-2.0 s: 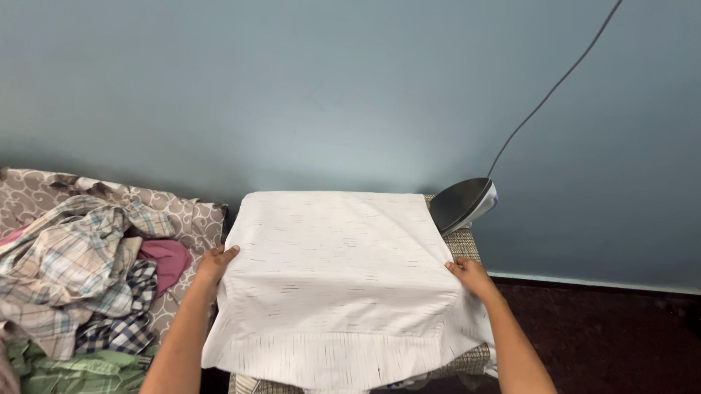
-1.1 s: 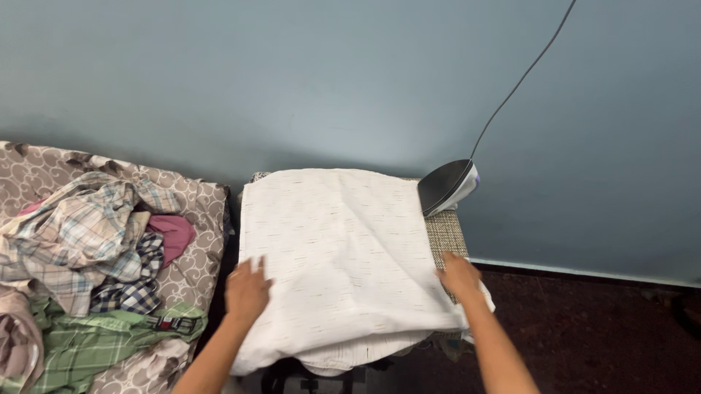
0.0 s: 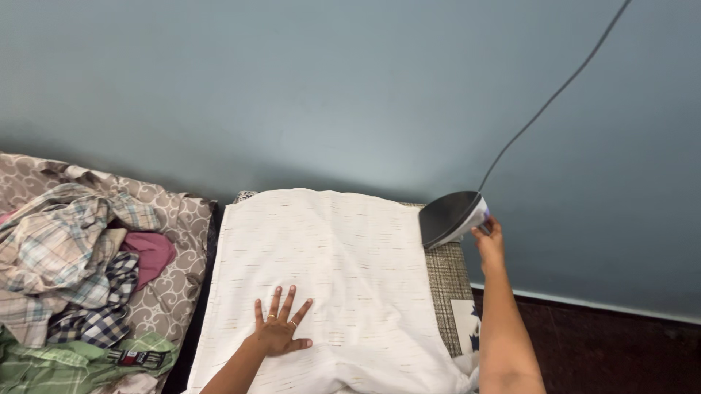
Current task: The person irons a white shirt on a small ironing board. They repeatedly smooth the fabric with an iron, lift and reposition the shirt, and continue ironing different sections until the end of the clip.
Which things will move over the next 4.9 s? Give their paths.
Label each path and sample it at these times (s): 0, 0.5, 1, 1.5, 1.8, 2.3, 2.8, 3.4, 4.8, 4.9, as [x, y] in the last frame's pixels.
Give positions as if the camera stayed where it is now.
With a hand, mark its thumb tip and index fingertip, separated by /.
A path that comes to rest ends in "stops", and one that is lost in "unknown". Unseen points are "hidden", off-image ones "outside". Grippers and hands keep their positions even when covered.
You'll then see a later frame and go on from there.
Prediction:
white and purple electric iron: [455, 219] [434, 232] [394, 291] [349, 253] [342, 223] [350, 262] [372, 283] [385, 234] [284, 263] [283, 248]
left hand: [314, 344]/[310, 301] [312, 346]/[310, 302] [300, 324]/[297, 292] [266, 289]/[265, 264] [264, 288]/[266, 264] [263, 289]/[265, 266] [267, 289]/[264, 264] [272, 288]/[267, 262] [248, 294]/[236, 269] [247, 295]/[235, 269]
right hand: [474, 227]/[490, 215] [441, 229]/[452, 214] [390, 283]/[403, 278] [349, 239]/[364, 237] [342, 206]/[357, 203] [348, 254]/[361, 252] [372, 277]/[385, 273] [386, 215]/[402, 220] [291, 244]/[311, 246] [289, 228]/[308, 230]

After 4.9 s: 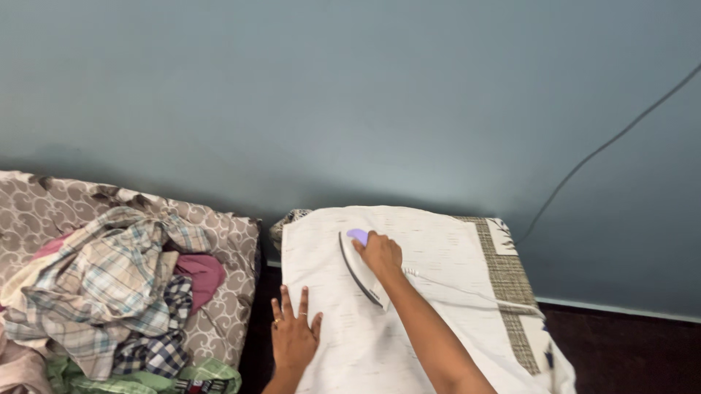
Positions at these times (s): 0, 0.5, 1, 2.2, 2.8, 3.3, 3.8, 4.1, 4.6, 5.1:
white shirt: [389, 306] [389, 306] [389, 306] [389, 306] [389, 306] [389, 306] [389, 306] [389, 306] [389, 306] [374, 315]
white and purple electric iron: [364, 266] [347, 258] [317, 244] [350, 246] [413, 242] [424, 264] [447, 294] [451, 261] [450, 294] [459, 327]
left hand: [319, 313]/[304, 287] [315, 311]/[295, 284] [303, 305]/[288, 291] [336, 283]/[315, 259] [337, 284]/[317, 259] [334, 286]/[314, 259] [331, 285]/[311, 260] [333, 285]/[313, 259] [308, 280]/[284, 262] [267, 291]/[262, 298]
right hand: [353, 242]/[370, 244] [335, 235]/[352, 237] [306, 224]/[325, 222] [341, 225]/[357, 225] [405, 217]/[421, 216] [416, 248]/[427, 247] [437, 285]/[450, 279] [446, 237]/[460, 244] [440, 281]/[453, 278] [446, 319]/[458, 314]

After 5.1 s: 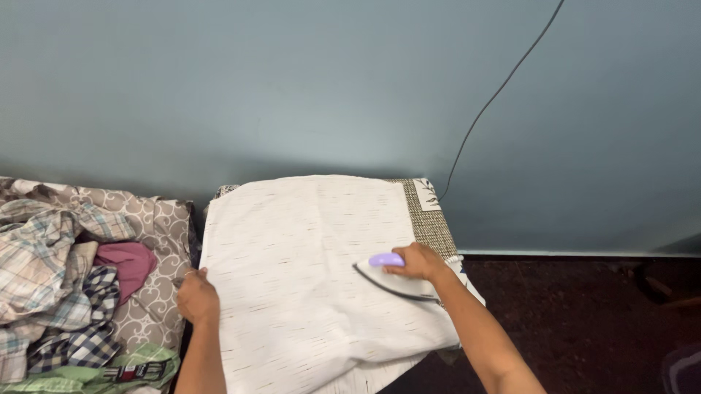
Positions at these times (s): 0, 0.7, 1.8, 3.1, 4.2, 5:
white and purple electric iron: [396, 278] [409, 260] [432, 211] [439, 189] stops
left hand: [203, 268]/[200, 277] [243, 241]/[230, 229] [321, 253]/[304, 228] [326, 253]/[308, 230] [321, 253]/[304, 228] [334, 357]/[343, 322]
right hand: [384, 272]/[396, 266] [392, 243]/[406, 243] [428, 211]/[434, 196] [451, 194]/[452, 179] [420, 246]/[422, 252] [413, 238]/[416, 227]

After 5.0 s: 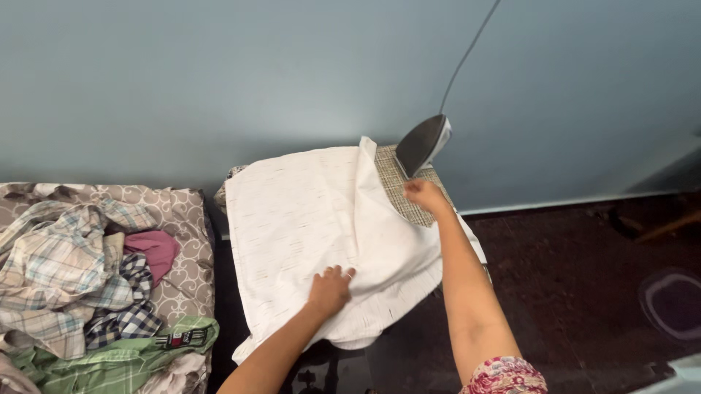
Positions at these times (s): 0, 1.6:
white shirt: [329, 241] [329, 258]
left hand: [349, 298]/[353, 270] [328, 309]/[344, 282]
right hand: [405, 195]/[406, 186] [436, 223]/[433, 215]

